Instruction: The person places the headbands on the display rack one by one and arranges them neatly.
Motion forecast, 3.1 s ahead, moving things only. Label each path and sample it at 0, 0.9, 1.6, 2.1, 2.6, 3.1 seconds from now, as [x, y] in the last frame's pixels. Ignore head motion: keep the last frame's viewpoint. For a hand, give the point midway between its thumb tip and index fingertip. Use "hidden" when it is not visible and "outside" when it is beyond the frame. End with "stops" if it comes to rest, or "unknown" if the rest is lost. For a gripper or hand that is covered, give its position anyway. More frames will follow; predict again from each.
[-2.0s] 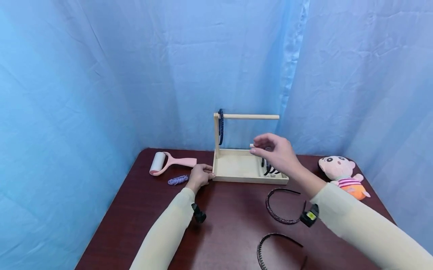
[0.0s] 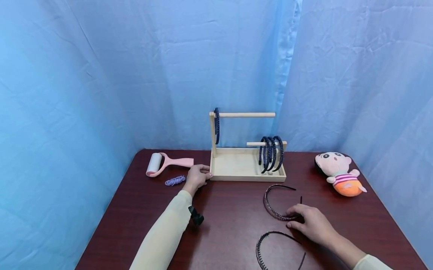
pink patterned toothed headband: [268, 205] [280, 200] [295, 181] [300, 144] [290, 120] [278, 111]
right hand: [289, 218] [293, 214] [308, 196] [309, 160] [296, 130] [281, 119]

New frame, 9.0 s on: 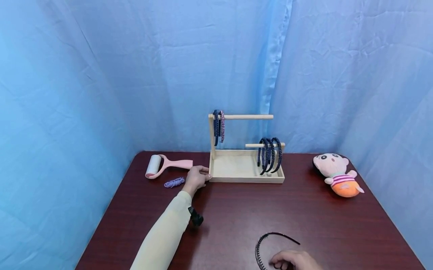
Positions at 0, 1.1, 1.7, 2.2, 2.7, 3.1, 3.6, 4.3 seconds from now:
black toothed headband with pale beads: [262, 247] [267, 243] [286, 205] [303, 152] [291, 123] [277, 120] [257, 121] [235, 128]
right hand: [275, 266] [277, 269] [291, 226] [305, 168] [292, 136] [278, 130] [259, 129] [237, 132]

